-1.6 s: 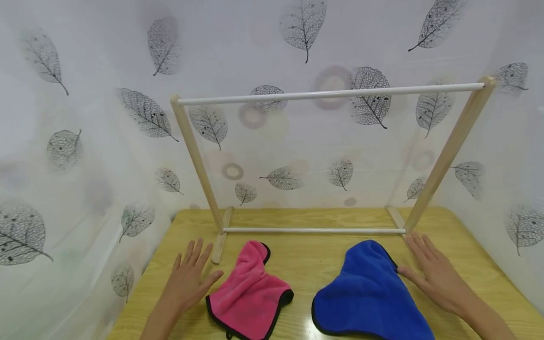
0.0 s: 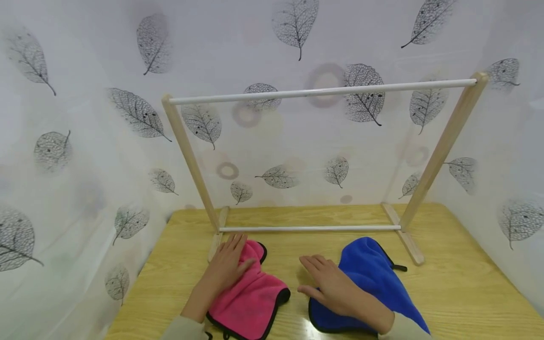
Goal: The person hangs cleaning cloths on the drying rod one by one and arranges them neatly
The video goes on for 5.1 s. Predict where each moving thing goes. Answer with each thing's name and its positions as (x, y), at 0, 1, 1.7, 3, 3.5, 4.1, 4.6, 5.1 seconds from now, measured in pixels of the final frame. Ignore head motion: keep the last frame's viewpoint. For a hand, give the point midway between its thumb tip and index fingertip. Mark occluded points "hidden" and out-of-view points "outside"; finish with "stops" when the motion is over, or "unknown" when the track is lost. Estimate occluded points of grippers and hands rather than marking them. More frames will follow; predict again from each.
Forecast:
pink cleaning cloth with black trim: (249, 295) (248, 293) (261, 291) (277, 280) (278, 277) (278, 289) stops
left hand: (249, 246) (246, 249) (239, 248) (232, 249) (233, 245) (228, 258) (224, 257) (226, 261)
right hand: (299, 273) (280, 287) (297, 267) (320, 252) (317, 245) (315, 277) (309, 269) (307, 268)

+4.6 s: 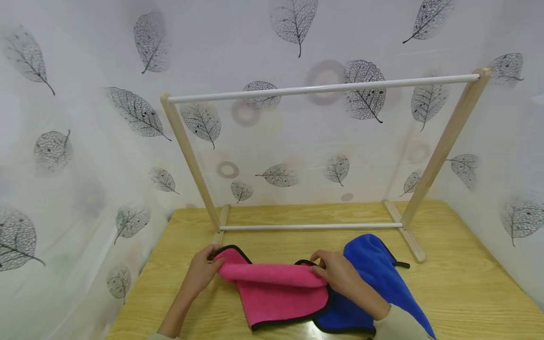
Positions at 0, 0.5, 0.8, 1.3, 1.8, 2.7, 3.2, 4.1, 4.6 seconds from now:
pink cleaning cloth with black trim: (277, 290) (277, 290) (277, 291) (276, 285) (277, 275) (280, 254) (278, 244) stops
left hand: (225, 256) (226, 260) (231, 257) (225, 252) (220, 244) (211, 223) (205, 215) (211, 216) (211, 213)
right hand: (310, 267) (308, 266) (306, 267) (314, 253) (319, 238) (330, 213) (331, 203) (328, 208) (331, 204)

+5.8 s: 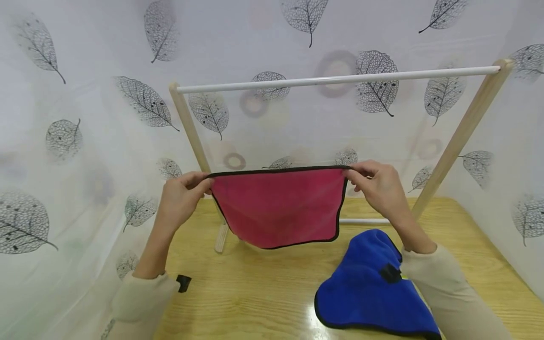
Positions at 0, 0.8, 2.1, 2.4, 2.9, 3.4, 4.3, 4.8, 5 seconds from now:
pink cleaning cloth with black trim: (280, 207) (277, 188) (270, 140) (269, 123) (263, 114) stops
left hand: (211, 179) (205, 155) (186, 97) (182, 83) (178, 67) (175, 60) (182, 64) (185, 68) (187, 71)
right hand: (345, 172) (346, 150) (345, 90) (343, 72) (337, 59) (330, 54) (329, 59) stops

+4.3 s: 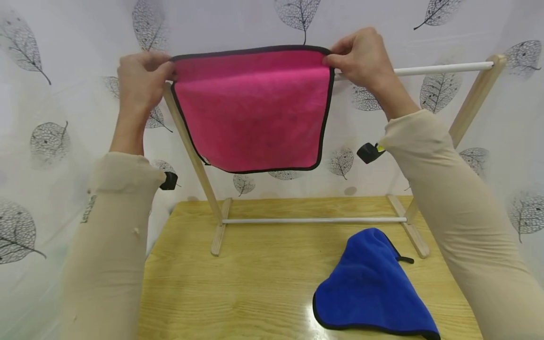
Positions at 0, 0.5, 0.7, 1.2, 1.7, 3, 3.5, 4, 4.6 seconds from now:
left hand: (173, 62) (176, 67) (178, 70) (179, 73) (177, 76) (178, 85) (177, 81) (182, 91) (178, 86)
right hand: (324, 57) (325, 59) (325, 60) (325, 61) (322, 64) (322, 72) stops

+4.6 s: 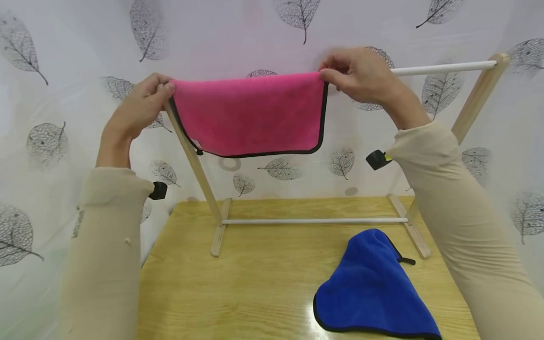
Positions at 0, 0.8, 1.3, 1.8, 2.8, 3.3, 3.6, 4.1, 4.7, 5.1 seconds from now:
left hand: (177, 86) (173, 80) (176, 87) (173, 84) (171, 82) (169, 82) (160, 76) (150, 83) (174, 129) (188, 150)
right hand: (322, 76) (319, 78) (317, 71) (328, 78) (319, 79) (319, 77) (322, 67) (359, 56) (389, 108) (392, 136)

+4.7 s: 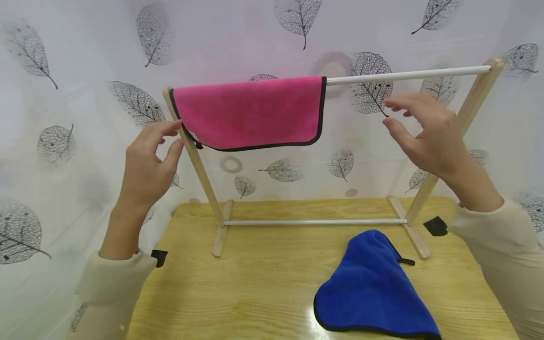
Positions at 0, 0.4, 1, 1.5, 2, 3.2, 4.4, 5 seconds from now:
left hand: (178, 131) (192, 151) (218, 180) (231, 202) (247, 217) (286, 244) (321, 269) (333, 276)
right hand: (385, 111) (389, 138) (395, 176) (392, 193) (393, 209) (390, 236) (389, 252) (384, 253)

